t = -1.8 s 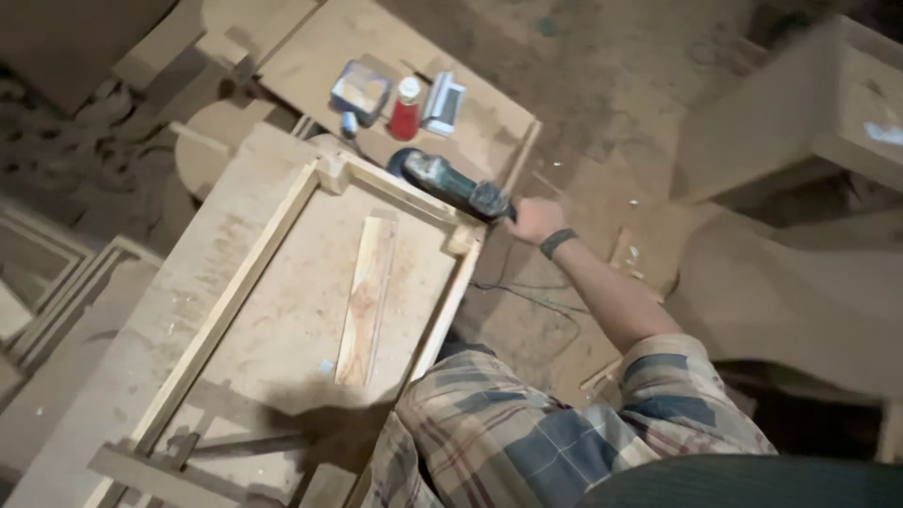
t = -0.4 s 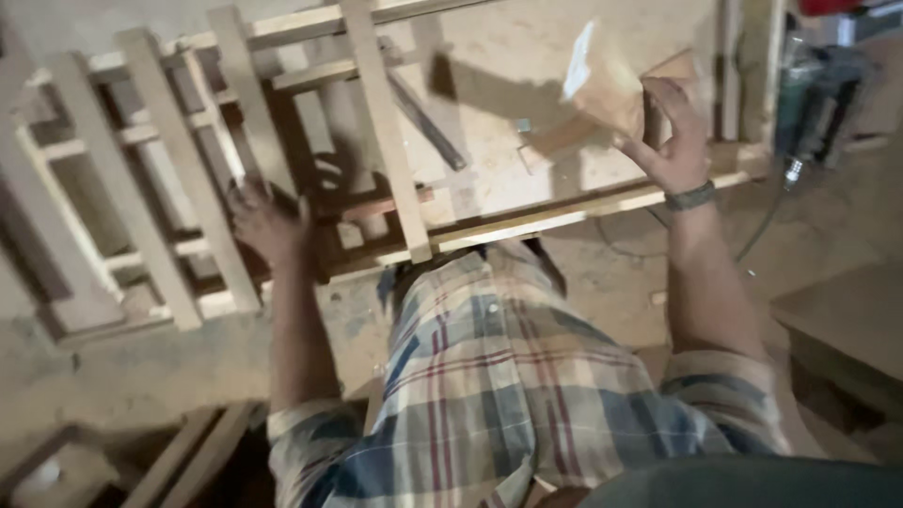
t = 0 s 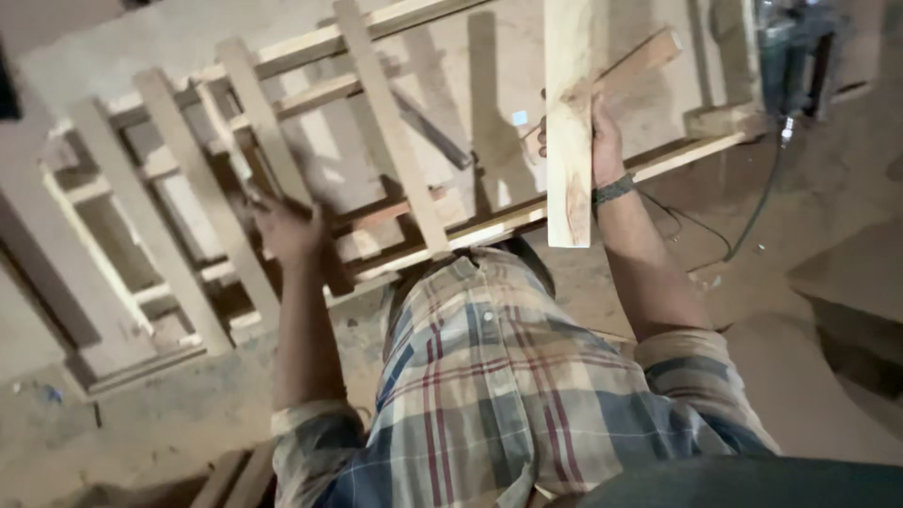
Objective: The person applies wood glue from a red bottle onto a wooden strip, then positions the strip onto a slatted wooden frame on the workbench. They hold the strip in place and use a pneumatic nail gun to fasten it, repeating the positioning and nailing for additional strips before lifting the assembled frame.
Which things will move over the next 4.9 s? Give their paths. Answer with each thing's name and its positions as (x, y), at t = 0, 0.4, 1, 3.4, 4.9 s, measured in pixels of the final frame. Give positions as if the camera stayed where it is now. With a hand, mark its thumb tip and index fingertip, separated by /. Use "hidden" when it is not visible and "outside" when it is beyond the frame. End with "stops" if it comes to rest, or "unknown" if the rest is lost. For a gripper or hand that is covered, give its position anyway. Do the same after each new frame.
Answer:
pale wooden plank: (570, 113) (479, 120) (434, 126) (413, 124) (413, 139)
blue pneumatic nail gun: (815, 56) (815, 56) hidden hidden (468, 302)
left hand: (324, 204)/(245, 184) (326, 196)/(249, 174) (327, 203)/(251, 182) (459, 252)/(436, 207) (433, 249)/(436, 185)
right hand: (607, 92)/(549, 94) (476, 121)/(483, 114) (423, 125)/(427, 118) (768, 247)/(760, 238) (446, 294)/(433, 297)

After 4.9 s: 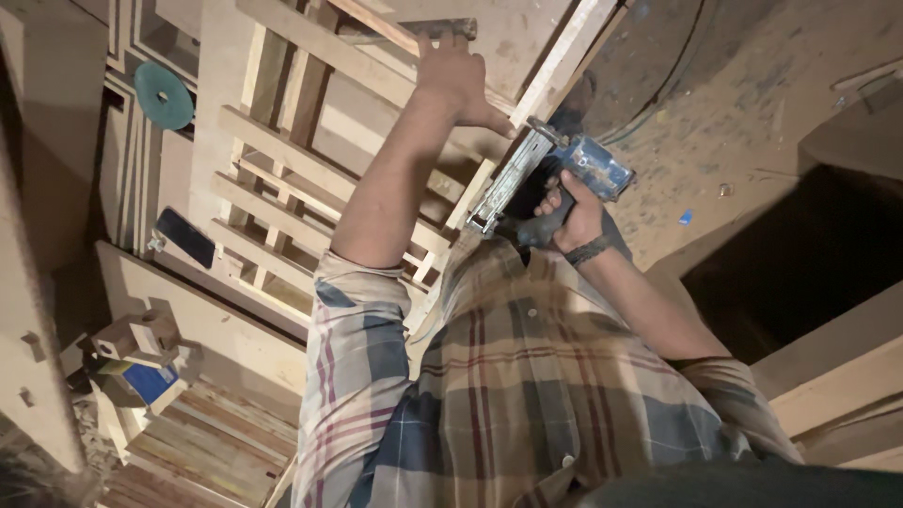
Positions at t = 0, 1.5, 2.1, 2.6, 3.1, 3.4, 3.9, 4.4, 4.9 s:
pale wooden plank: (406, 42) (385, 21) (414, 33) (422, 27) hidden hidden hidden hidden hidden
blue pneumatic nail gun: (564, 172) (671, 146) outside outside outside outside outside outside outside
left hand: (506, 138)/(469, 67) (519, 119)/(483, 62) outside outside/(357, 2) outside outside outside outside outside
right hand: (564, 171)/(553, 183) (692, 140)/(690, 142) outside outside outside outside outside outside outside

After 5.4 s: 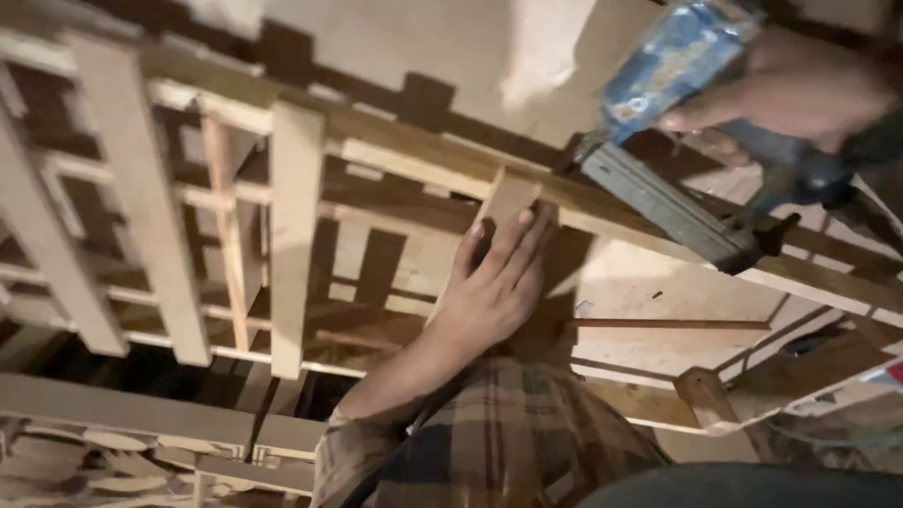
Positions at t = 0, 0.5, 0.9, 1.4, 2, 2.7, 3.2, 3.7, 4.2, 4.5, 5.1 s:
reddish wooden plank: (670, 333) (670, 333) (670, 333) (670, 333) (670, 333) (677, 288) (553, 294) (572, 356) (604, 326) (646, 298) (659, 290)
blue pneumatic nail gun: (691, 134) (748, 362) (641, 403) (665, 426) (767, 485) (814, 385) (817, 457) stops
ladder-shaped wooden spacer jig: (92, 212) (92, 212) (107, 195) (90, 288) (709, 311) (700, 274) (731, 311) (754, 324) (748, 360) (753, 391) (781, 459)
left hand: (531, 263)/(538, 231) (394, 211)/(356, 173) (190, 154)/(156, 152) (221, 259)/(187, 267) (678, 327)/(671, 331) (602, 291)/(640, 271) (491, 312)/(494, 286) (508, 385)/(534, 352) (563, 354)/(589, 307) (608, 323)/(628, 289) (655, 315)/(649, 266)
right hand: (676, 116)/(674, 110) (731, 368)/(741, 321) (623, 390)/(635, 377) (646, 408)/(657, 399) (739, 451)/(748, 439) (770, 354)/(811, 357) (682, 385)/(716, 373) (691, 358)/(708, 346) (691, 355)/(708, 343) (690, 358)/(704, 346) (676, 365)/(688, 354)

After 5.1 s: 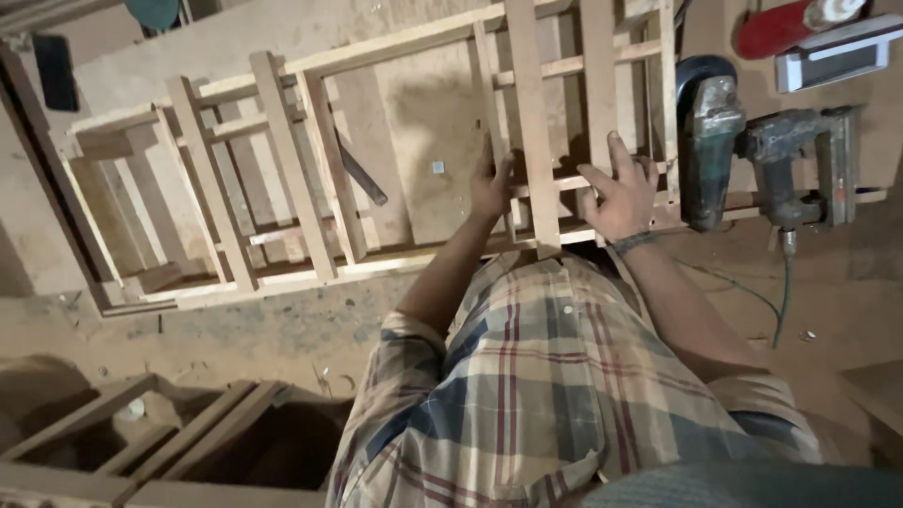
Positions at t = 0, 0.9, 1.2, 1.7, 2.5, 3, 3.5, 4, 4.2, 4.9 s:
reddish wooden plank: (494, 127) (491, 143) (485, 148) (476, 140) (487, 169) (477, 136) stops
blue pneumatic nail gun: (797, 162) (797, 162) (797, 162) (765, 165) (539, 332) (485, 317) (482, 308) stops
ladder-shaped wooden spacer jig: (564, 120) (562, 147) (544, 220) stops
left hand: (512, 148)/(487, 122) (501, 150)/(481, 121) (503, 159)/(497, 150) (499, 164)/(501, 167) (500, 246)/(514, 198) (488, 233)/(490, 167) (495, 235)/(486, 164) (496, 210)/(481, 159) (494, 202)/(481, 157) (489, 201)/(478, 160)
right hand: (591, 190)/(583, 169) (579, 191)/(575, 172) (654, 190)/(675, 157) (740, 191)/(796, 152) (543, 331)/(539, 324) (488, 298)/(484, 291) (485, 291)/(476, 286) stops

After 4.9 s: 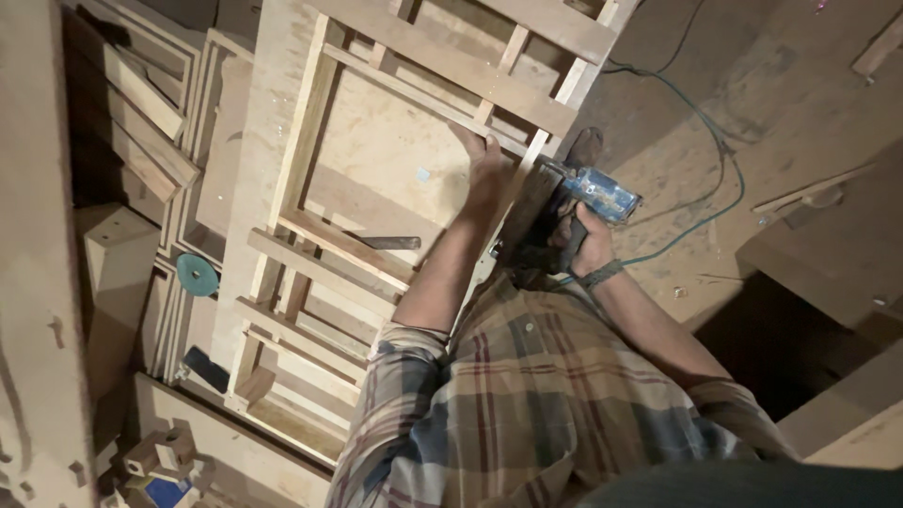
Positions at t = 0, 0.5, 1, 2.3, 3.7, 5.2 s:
reddish wooden plank: (426, 102) (423, 103) (421, 97) (427, 75) (319, 52) (424, 91)
blue pneumatic nail gun: (578, 209) (570, 206) (646, 190) outside outside hidden
left hand: (492, 130)/(451, 114) (487, 138)/(451, 119) (519, 137)/(495, 108) (396, 42)/(402, 60) (439, 39)/(424, 68) (560, 136)/(525, 118)
right hand: (579, 203)/(567, 212) (576, 198)/(562, 216) (680, 179)/(660, 182) outside outside unknown

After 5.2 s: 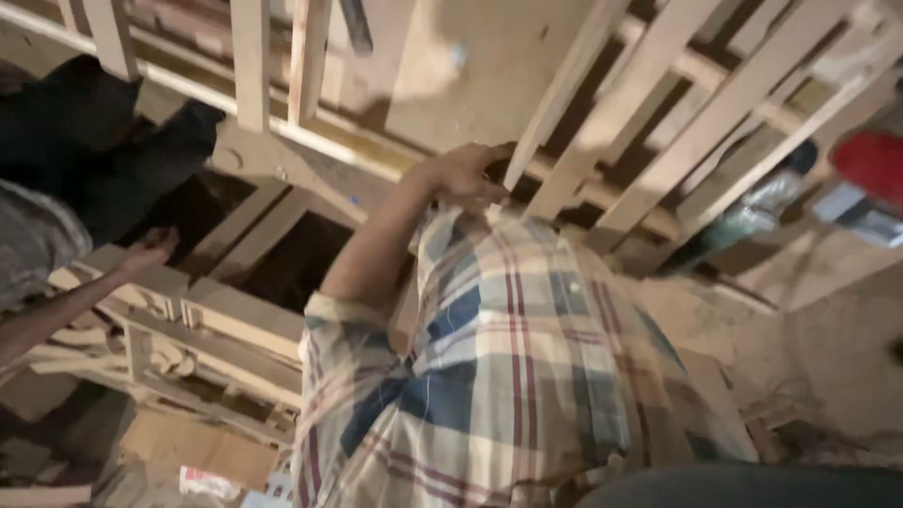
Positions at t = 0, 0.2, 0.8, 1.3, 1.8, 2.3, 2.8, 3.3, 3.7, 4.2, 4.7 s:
blue pneumatic nail gun: hidden (839, 340) (810, 278) (810, 278) (810, 278) (810, 278) (810, 278) hidden hidden hidden hidden
ladder-shaped wooden spacer jig: (670, 120) (670, 120) (670, 120) (726, 126) (686, 76) (641, 134) (585, 129) (279, 57) outside outside outside
ladder-shaped wooden spacer jig: (181, 28) (181, 28) (181, 28) (181, 28) outside outside outside outside outside outside outside
long rectangular wooden frame: (409, 71) (409, 71) (409, 71) (409, 71) (409, 71) (409, 71) (409, 71) (409, 71) (409, 71) (409, 71) outside
left hand: (505, 199)/(524, 146) (493, 207)/(511, 167) (483, 153)/(484, 122) (493, 143)/(483, 127) (271, 15)/outside (194, 38)/(218, 35) (18, 8)/outside outside outside outside outside

